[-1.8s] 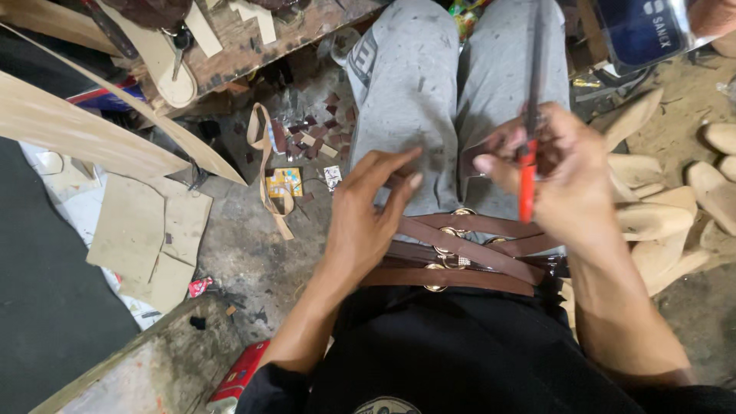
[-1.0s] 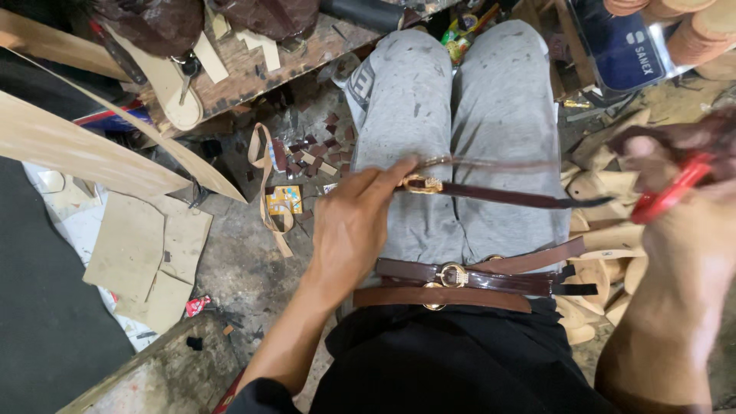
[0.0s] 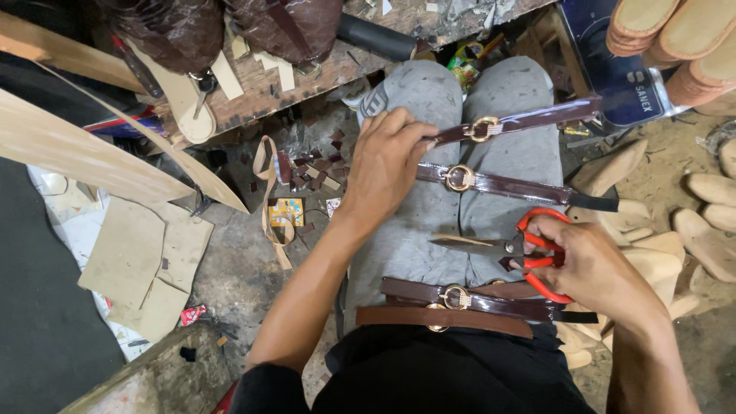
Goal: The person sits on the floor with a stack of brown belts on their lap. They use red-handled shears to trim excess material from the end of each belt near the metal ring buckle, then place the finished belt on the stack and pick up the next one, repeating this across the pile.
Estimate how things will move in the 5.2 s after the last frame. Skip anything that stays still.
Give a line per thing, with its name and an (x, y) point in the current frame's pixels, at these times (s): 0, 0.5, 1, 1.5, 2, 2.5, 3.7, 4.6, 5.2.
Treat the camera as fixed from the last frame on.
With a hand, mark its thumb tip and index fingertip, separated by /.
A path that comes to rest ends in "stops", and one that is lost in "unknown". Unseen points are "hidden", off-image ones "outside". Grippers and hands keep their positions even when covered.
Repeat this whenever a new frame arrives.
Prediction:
red-handled shears: (515, 247) (514, 253) (509, 201) (531, 196) (532, 151) (533, 190) (544, 172) (518, 205) (462, 204)
glossy brown belt with ring buckle: (504, 123) (482, 172) (474, 175) (465, 181) (477, 158) (488, 195) (487, 164) (490, 150) (490, 150)
glossy brown belt with ring buckle: (483, 183) (481, 189) (472, 178) (464, 181) (477, 138) (481, 177) (487, 168) (490, 155) (490, 155)
small brown leather piece: (509, 263) (509, 267) (479, 258) (479, 258) (479, 258) (479, 258) (479, 258) (458, 231) (428, 224)
left hand: (428, 145)/(434, 129) (405, 159)/(409, 144) (398, 178)/(394, 151) (399, 181)/(396, 169) (397, 159)/(396, 150) (377, 179)/(385, 157) (393, 166)/(392, 155) (408, 219)/(414, 203) (419, 229)/(416, 215)
right hand: (536, 273)/(524, 238) (527, 275)/(523, 237) (528, 218)/(531, 191) (536, 206)/(537, 180) (548, 165)/(560, 149) (542, 201)/(555, 191) (550, 181)/(559, 167) (470, 238)/(494, 223) (437, 227)/(461, 208)

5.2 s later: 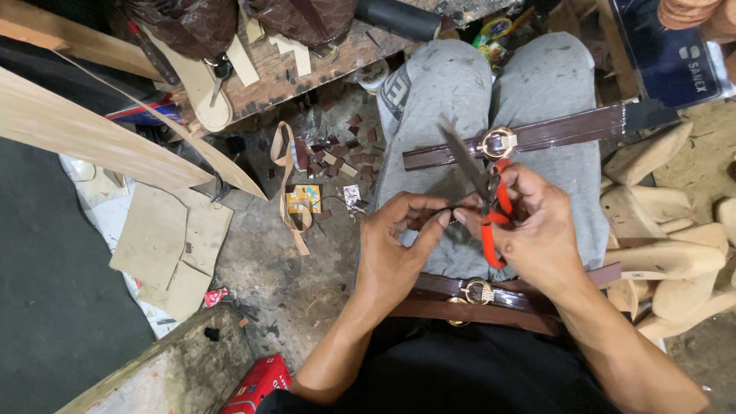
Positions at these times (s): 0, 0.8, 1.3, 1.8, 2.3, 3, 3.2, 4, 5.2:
red-handled shears: (489, 193) (502, 172) (500, 135) (470, 134) (469, 131) (546, 129) (584, 152) (442, 227) (443, 221)
glossy brown belt with ring buckle: (520, 138) (520, 138) (520, 138) (526, 131) (529, 132) (522, 143) (529, 134) (570, 145) (565, 143)
glossy brown belt with ring buckle: (520, 143) (520, 143) (520, 143) (526, 136) (529, 137) (522, 145) (529, 138) (572, 150) (567, 150)
small brown leather piece: (452, 214) (432, 202) (445, 168) (430, 174) (430, 172) (429, 165) (424, 163) (430, 180) (432, 185)
left hand: (443, 220)/(439, 205) (427, 213)/(426, 171) (393, 158)/(400, 139) (418, 176)/(423, 160) (421, 179)/(425, 159) (421, 171)/(424, 157) (417, 168)/(418, 155) (422, 186)/(421, 173) (423, 190)/(425, 178)
right hand: (461, 218)/(487, 198) (463, 200)/(490, 184) (459, 165)/(484, 153) (451, 167)/(475, 154) (454, 168)/(474, 155) (552, 157)/(571, 132) (549, 187)/(565, 169) (425, 251)/(418, 257) (429, 241)/(432, 267)

